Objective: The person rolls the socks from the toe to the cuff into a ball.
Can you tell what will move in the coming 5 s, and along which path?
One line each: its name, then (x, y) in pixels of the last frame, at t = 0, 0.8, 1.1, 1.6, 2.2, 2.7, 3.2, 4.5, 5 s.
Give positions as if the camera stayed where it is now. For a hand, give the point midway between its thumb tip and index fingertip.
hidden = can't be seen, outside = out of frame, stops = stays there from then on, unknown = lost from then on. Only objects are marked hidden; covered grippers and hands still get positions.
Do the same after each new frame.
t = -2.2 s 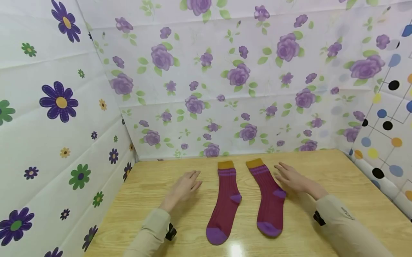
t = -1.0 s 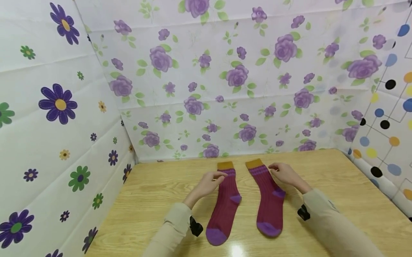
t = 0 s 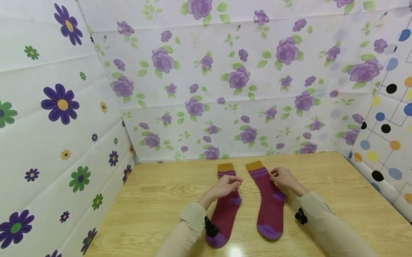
maroon sock with purple toe and mustard cuff: (270, 199) (270, 199) (270, 199) (270, 199) (269, 200) (261, 198) (257, 191) (233, 196) (228, 198)
left hand: (239, 180) (248, 187) (251, 189) (256, 193) (257, 194) (255, 195) (248, 200) (222, 215) (217, 219)
right hand: (266, 175) (266, 177) (264, 177) (261, 176) (257, 173) (256, 166) (253, 162) (232, 166) (228, 168)

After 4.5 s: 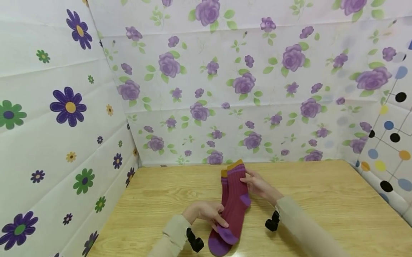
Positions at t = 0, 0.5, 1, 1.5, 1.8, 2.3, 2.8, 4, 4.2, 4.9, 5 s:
maroon sock with purple toe and mustard cuff: (237, 202) (232, 204) stops
maroon sock with purple toe and mustard cuff: (225, 199) (225, 199) (225, 199) (225, 199) (225, 199) (225, 199) (225, 199) (225, 199) (225, 199) (220, 252) (222, 252)
left hand: (226, 222) (220, 225) (217, 227) (211, 232) (209, 234) (213, 218) (216, 209) (214, 226) (214, 229) (216, 240) (216, 242)
right hand: (236, 171) (232, 174) (231, 177) (234, 179) (233, 179) (229, 190) (229, 194) (221, 217) (219, 225) (217, 240) (217, 240)

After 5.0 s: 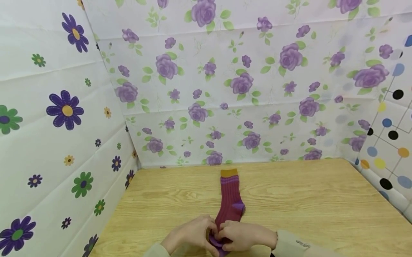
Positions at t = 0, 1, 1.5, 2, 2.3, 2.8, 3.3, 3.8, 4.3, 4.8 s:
maroon sock with purple toe and mustard cuff: (222, 253) (222, 241) (223, 244) (224, 245) (226, 245) (226, 244) (226, 242) (224, 238) (223, 237) (220, 234)
left hand: (216, 243) (218, 239) (217, 235) (218, 236) (219, 240) (217, 238) (219, 234) (219, 231) (217, 228) (213, 224)
right hand: (217, 241) (219, 244) (219, 237) (220, 235) (221, 235) (222, 235) (221, 238) (222, 233) stops

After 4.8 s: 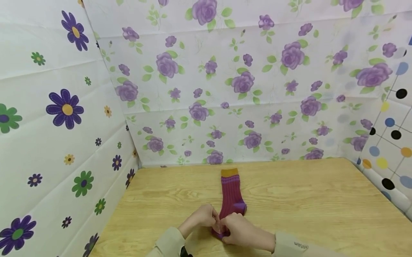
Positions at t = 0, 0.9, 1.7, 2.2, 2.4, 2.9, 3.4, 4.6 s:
maroon sock with purple toe and mustard cuff: (221, 234) (224, 234) (230, 232) (230, 231) (230, 231) (228, 229) (224, 227) (227, 223)
left hand: (214, 224) (220, 227) (223, 226) (223, 224) (222, 223) (221, 221) (219, 219) (222, 216)
right hand: (220, 232) (223, 232) (224, 226) (225, 223) (226, 223) (225, 221) (228, 226) (229, 223)

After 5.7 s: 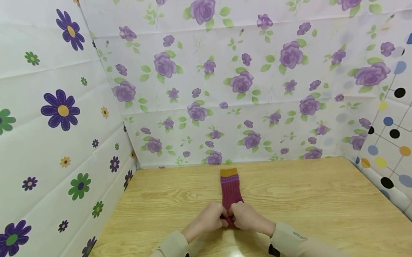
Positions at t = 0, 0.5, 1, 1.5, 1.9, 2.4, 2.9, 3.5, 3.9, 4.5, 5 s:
maroon sock with purple toe and mustard cuff: (230, 197) (230, 195) (231, 195) (231, 194) (231, 194) (231, 193) (230, 192) (231, 193) (230, 190) stops
maroon sock with purple toe and mustard cuff: (230, 222) (231, 222) (228, 220) (228, 218) (227, 217) (229, 213) (234, 214) (235, 213) (232, 208) (230, 206) (229, 206)
left hand: (225, 220) (225, 216) (226, 214) (226, 211) (224, 209) (223, 206) (225, 206) (229, 209) (228, 207) (228, 204) (227, 201)
right hand: (232, 218) (232, 214) (231, 214) (230, 217) (228, 215) (233, 212) (233, 210) (233, 207) stops

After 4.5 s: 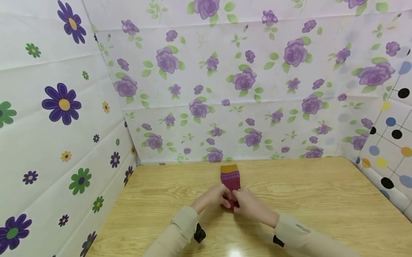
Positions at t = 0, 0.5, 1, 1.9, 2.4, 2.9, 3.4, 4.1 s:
maroon sock with purple toe and mustard cuff: (230, 204) (229, 204) (230, 202) (235, 201) (238, 201) (239, 202) (238, 202) (233, 200)
right hand: (231, 202) (231, 204) (233, 200) (235, 197) (236, 194) (238, 194) (235, 197) (237, 197)

